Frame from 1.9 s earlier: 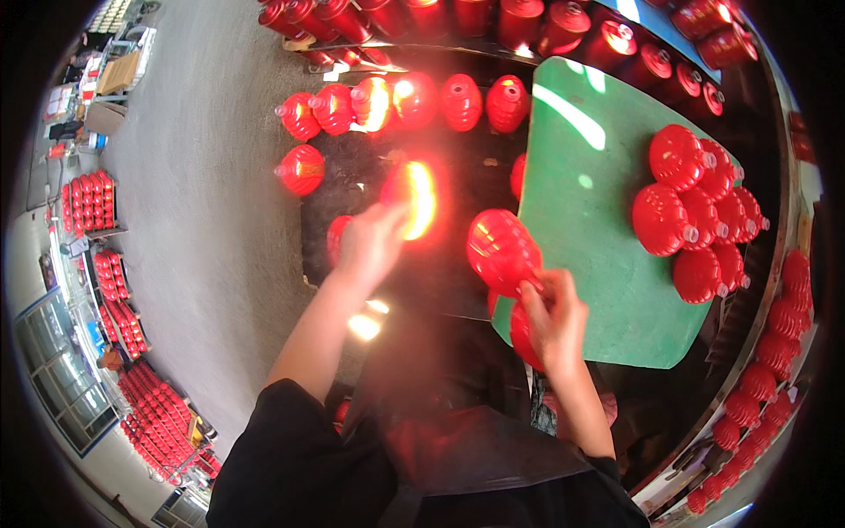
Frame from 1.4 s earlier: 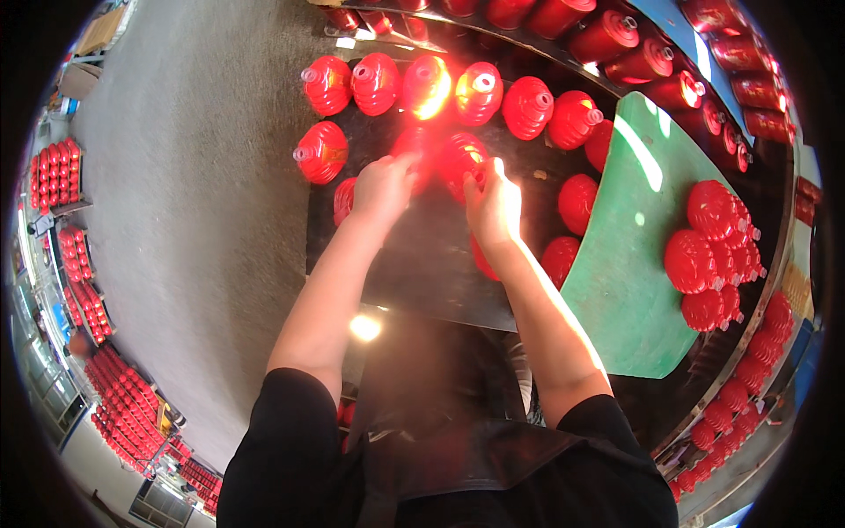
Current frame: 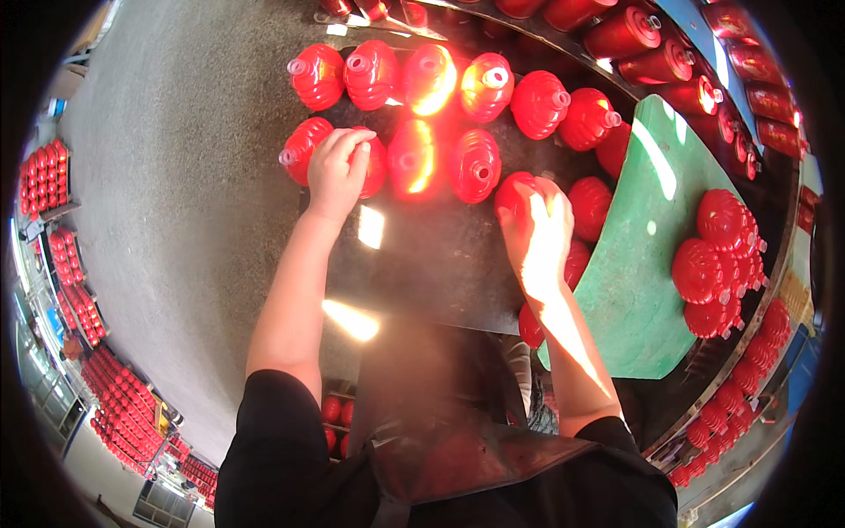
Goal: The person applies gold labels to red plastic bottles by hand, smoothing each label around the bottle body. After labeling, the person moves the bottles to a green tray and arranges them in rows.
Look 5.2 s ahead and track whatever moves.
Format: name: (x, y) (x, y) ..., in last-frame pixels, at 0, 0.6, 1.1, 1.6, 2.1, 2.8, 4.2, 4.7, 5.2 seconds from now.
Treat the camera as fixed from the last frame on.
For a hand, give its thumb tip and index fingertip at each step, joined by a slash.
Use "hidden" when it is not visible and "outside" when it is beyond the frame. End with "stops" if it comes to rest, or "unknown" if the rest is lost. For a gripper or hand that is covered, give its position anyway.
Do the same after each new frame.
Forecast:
red ribbed plastic bottle: (519, 199) (530, 205) (519, 205) (523, 186) (525, 173) (524, 180) stops
red ribbed plastic bottle: hidden hidden hidden hidden hidden hidden (680, 308) (412, 261) (356, 228)
red ribbed plastic bottle: hidden hidden hidden hidden hidden hidden (700, 354) (383, 340) (286, 282)
red ribbed plastic bottle: hidden hidden hidden hidden hidden hidden (712, 295) (687, 330) (448, 283)
red ribbed plastic bottle: hidden hidden hidden hidden hidden hidden (694, 351) (682, 386) (554, 335)
left hand: (373, 145)/(375, 133) (426, 169)/(422, 153) (361, 166)/(353, 155) (359, 158)/(358, 154) (363, 160)/(356, 139) (643, 266)/(650, 255) (674, 326)/(681, 313) (415, 285)/(414, 266) (352, 249)/(354, 233)
right hand: (508, 213)/(523, 187) (470, 179)/(480, 169) (521, 212)/(540, 187) (533, 203)/(540, 189) (522, 201)/(535, 181) (705, 281)/(718, 272) (729, 302)/(730, 296) (705, 343)/(708, 349) (476, 303)/(490, 293)

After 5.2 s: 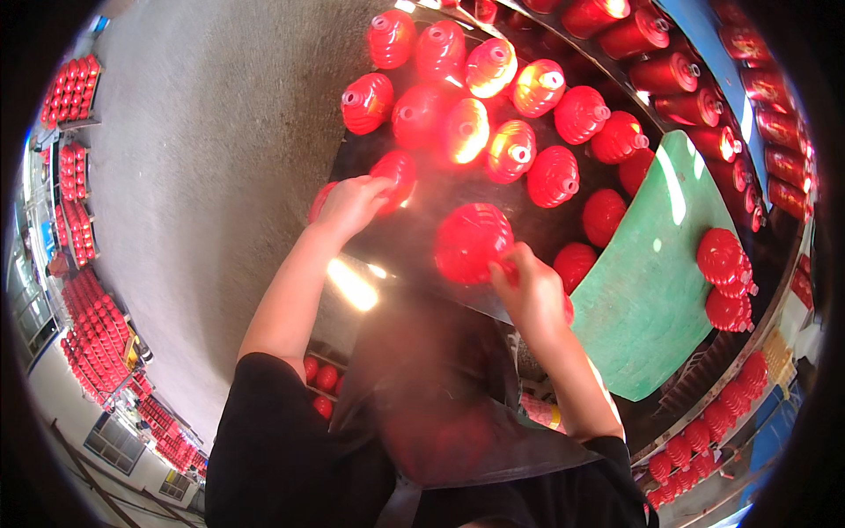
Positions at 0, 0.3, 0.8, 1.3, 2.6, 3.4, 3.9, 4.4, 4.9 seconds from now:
red ribbed plastic bottle: (325, 205) (323, 195) (342, 161) stops
red ribbed plastic bottle: (474, 244) (435, 192) stops
red ribbed plastic bottle: (561, 310) (514, 244) (512, 246) (494, 224) (480, 212) hidden hidden (479, 215) (479, 215)
red ribbed plastic bottle: hidden hidden hidden hidden hidden (735, 279) (728, 289) (514, 313) (365, 249)
red ribbed plastic bottle: hidden hidden hidden hidden (725, 259) (712, 261) (626, 288) (453, 322) (306, 282)
red ribbed plastic bottle: hidden hidden hidden hidden hidden (741, 305) (729, 304) (656, 339) (423, 285)
red ribbed plastic bottle: hidden hidden hidden hidden (736, 313) (725, 314) (715, 352) (663, 393) (496, 338)
left hand: (384, 199)/(390, 185) (381, 196)/(389, 180) (357, 144)/(365, 138) (338, 175)/(334, 164) (512, 213)/(519, 192) (742, 266)/(752, 252) (731, 287)/(735, 274) (504, 329)/(509, 316) (360, 270)/(362, 259)
right hand: (496, 266)/(511, 260) (437, 212)/(446, 201) (447, 199)/(458, 194) (483, 237)/(486, 229) (530, 255)/(542, 238) (747, 303)/(748, 304) (738, 310)/(743, 309) (677, 357)/(681, 359) (439, 297)/(455, 290)

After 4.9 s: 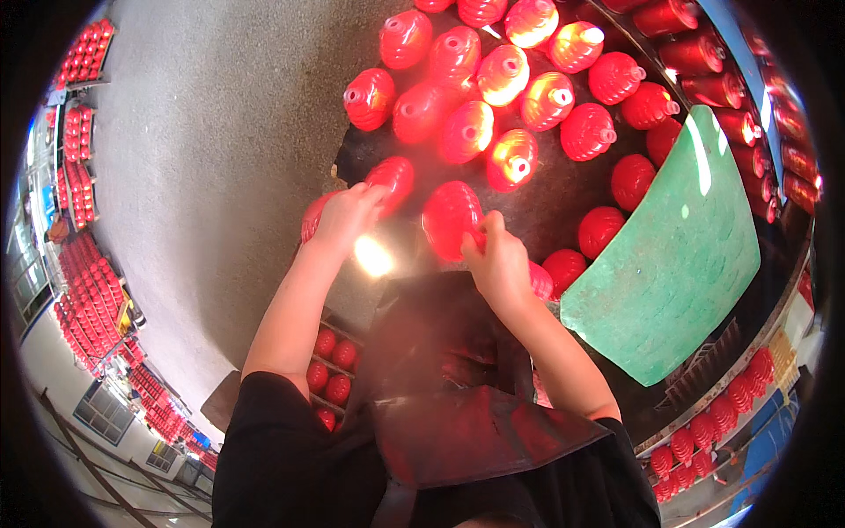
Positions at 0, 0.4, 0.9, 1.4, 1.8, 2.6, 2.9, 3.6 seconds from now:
red ribbed plastic bottle: (318, 219) (332, 202) (332, 175) (349, 156) stops
red ribbed plastic bottle: (453, 222) (432, 199) stops
red ribbed plastic bottle: (535, 281) (488, 259) (482, 260) (474, 231) (487, 235) (473, 225) stops
left hand: (381, 208)/(384, 195) (388, 193)/(391, 180) (365, 170)/(363, 153) (343, 147)/(345, 137) (430, 229)/(433, 201) (433, 220)/(434, 198) (476, 238)/(481, 211) (570, 232)/(559, 203)
right hand: (470, 237)/(488, 230) (428, 214)/(448, 210) (423, 211)/(446, 210) (486, 218)/(484, 226) (494, 265)/(495, 257) (464, 247)/(470, 239) (481, 273)/(507, 250) (612, 394)/(620, 387)

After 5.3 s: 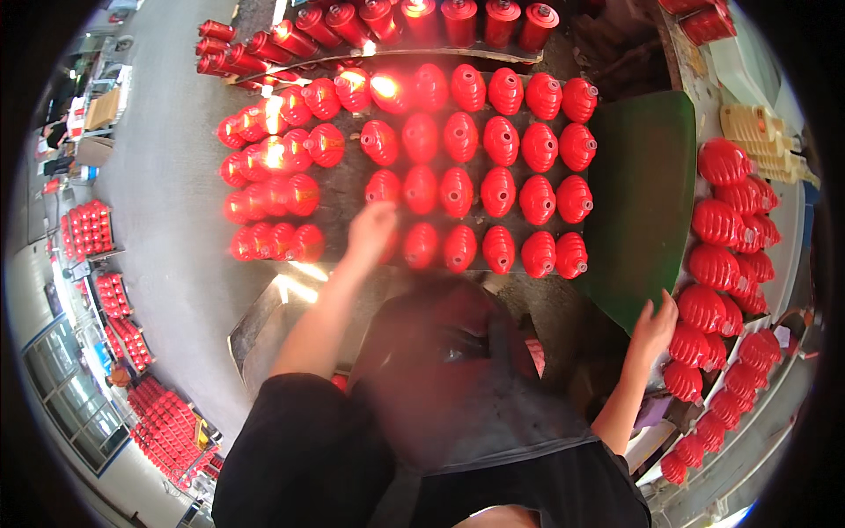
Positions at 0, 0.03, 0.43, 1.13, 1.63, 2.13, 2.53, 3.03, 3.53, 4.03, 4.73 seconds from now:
left hand: (395, 221)/(394, 210) (383, 205)/(382, 193) (411, 149)/(404, 121) (438, 145)/(433, 138) (381, 150)/(374, 133) (393, 147)/(390, 133) (382, 153)/(374, 138) (396, 206)/(393, 194) (392, 206)/(393, 196) (398, 204)/(400, 197) (418, 240)/(424, 226)
right hand: (648, 299)/(659, 290) (643, 288)/(655, 276) (472, 149)/(477, 122) (471, 142)/(475, 135) (471, 142)/(478, 135) (448, 159)/(452, 132) (416, 195)/(423, 174) (426, 208)/(431, 191) (429, 204)/(434, 187) (467, 245)/(470, 208) (561, 307)/(581, 287)

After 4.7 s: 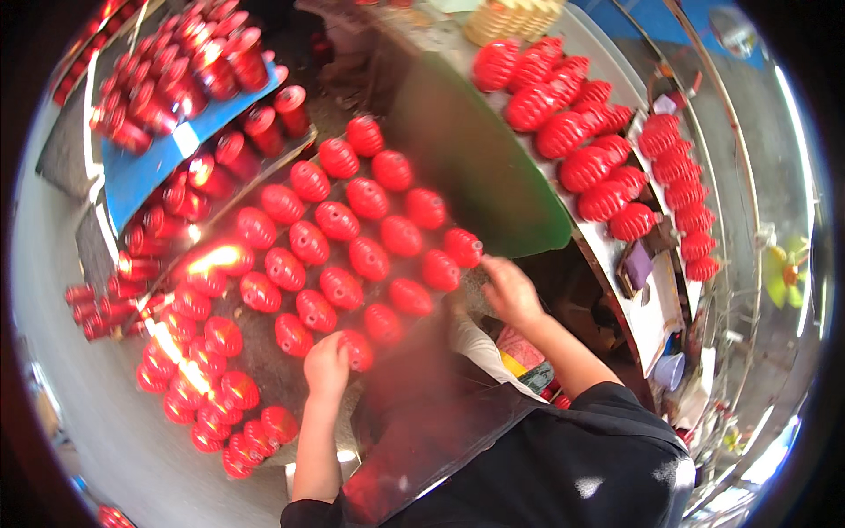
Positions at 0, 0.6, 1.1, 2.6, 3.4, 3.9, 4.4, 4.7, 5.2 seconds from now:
red ribbed plastic bottle: hidden hidden (627, 224) (294, 353) (246, 303) (240, 311) stops
red ribbed plastic bottle: hidden (600, 200) (625, 275) (369, 381) (290, 330) (282, 346) (267, 353) stops
red ribbed plastic bottle: hidden (586, 128) (564, 134) (298, 428) (284, 425) (264, 387) (256, 373) stops
red ribbed plastic bottle: hidden (563, 102) (536, 104) (307, 494) (300, 480) (290, 440) (287, 420) (291, 427) (294, 408)
left hand: (345, 348)/(340, 334) (587, 155)/(591, 119) (582, 121)/(576, 112) (313, 439)/(299, 433) (299, 433)/(288, 430) (275, 392)/(265, 390) (264, 375)/(255, 373) (271, 386)/(259, 385) (297, 404)/(291, 400)
right hand: (488, 288)/(486, 260) (608, 185)/(611, 178) (644, 233)/(651, 225) (313, 355)/(305, 344) (240, 301)/(237, 292) (236, 314)/(238, 296) (249, 348)/(248, 343) (300, 340)/(293, 328) (294, 355)/(285, 345)

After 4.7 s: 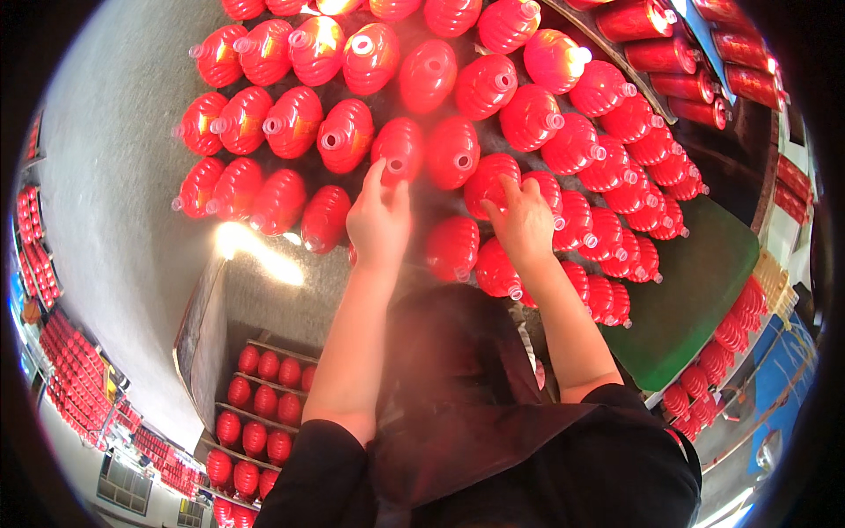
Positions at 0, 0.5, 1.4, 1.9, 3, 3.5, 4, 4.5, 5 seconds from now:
red ribbed plastic bottle: (355, 251) (385, 235) (381, 231) stops
left hand: (401, 187)/(385, 166) (393, 236)/(395, 225) (386, 257)/(372, 235) (464, 173)/(462, 141) (487, 204)/(492, 186) (503, 209)/(506, 194) (458, 165)/(458, 141) (472, 234)/(465, 213) (470, 280)/(472, 261)
right hand: (495, 199)/(506, 182) (488, 210)/(499, 192) (464, 283)/(473, 260) (493, 205)/(496, 188) (568, 236)/(585, 221) (532, 219)/(544, 201) (518, 263)/(536, 237) (500, 292)/(498, 275) (505, 288)/(505, 270)

